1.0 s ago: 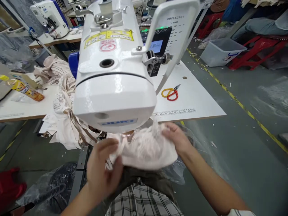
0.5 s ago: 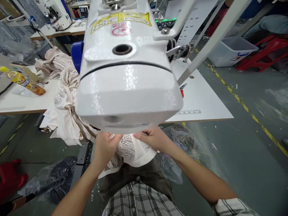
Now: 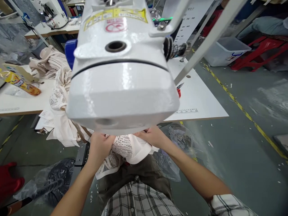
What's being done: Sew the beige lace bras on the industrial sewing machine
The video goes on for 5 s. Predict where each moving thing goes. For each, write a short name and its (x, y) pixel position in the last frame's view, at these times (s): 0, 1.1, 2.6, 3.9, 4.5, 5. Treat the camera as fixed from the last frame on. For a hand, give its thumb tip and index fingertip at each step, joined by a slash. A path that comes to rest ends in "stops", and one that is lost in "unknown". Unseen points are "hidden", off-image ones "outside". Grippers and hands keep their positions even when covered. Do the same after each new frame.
beige lace bra: (128, 149) (136, 146) (142, 169) (131, 148) (139, 148) (147, 151)
right hand: (132, 131)/(144, 137) (159, 139)/(165, 147) (151, 202)/(163, 196) (137, 161)/(128, 151) (152, 150)/(149, 152) (154, 191)/(158, 200)

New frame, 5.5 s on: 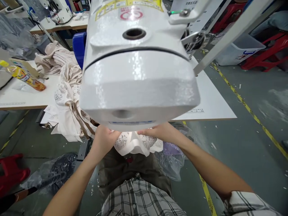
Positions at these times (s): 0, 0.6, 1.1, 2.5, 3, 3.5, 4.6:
beige lace bra: (136, 143) (137, 142) (134, 141) (134, 145) (135, 144) (135, 141) (156, 140)
left hand: (122, 128)/(117, 132) (114, 119)/(113, 130) (119, 121)/(115, 127) (121, 128)/(119, 135) (113, 131)/(112, 130) (138, 154)/(128, 140) (133, 145)/(135, 135)
right hand: (137, 131)/(142, 134) (137, 127)/(140, 125) (144, 135)/(138, 131) (133, 128)/(143, 134) (140, 131)/(149, 137) (151, 139)/(160, 146) (194, 139)/(193, 143)

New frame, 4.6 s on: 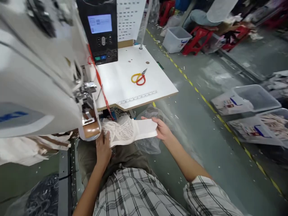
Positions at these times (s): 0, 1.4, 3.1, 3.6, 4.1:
beige lace bra: (126, 130) (115, 140) (97, 144) (96, 145) (98, 143)
left hand: (108, 142)/(109, 132) (114, 158)/(117, 161) (79, 129)/(80, 129) (78, 127)/(79, 125) (75, 129)/(79, 129)
right hand: (151, 119)/(152, 122) (136, 157)/(150, 154) (91, 127)/(103, 130) (93, 127)/(102, 130) (96, 124)/(105, 129)

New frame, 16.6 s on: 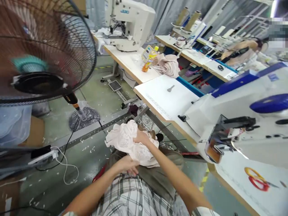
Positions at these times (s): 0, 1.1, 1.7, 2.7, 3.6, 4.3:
bundle of beige lace bras with brown straps: (130, 143) (160, 133) stops
beige lace bra: hidden outside (204, 184) (234, 183) (228, 179) (242, 181)
left hand: (139, 157)/(137, 161) outside (188, 165)/(180, 160) (228, 181)/(229, 181) (224, 171)/(223, 173) (228, 167)/(224, 166)

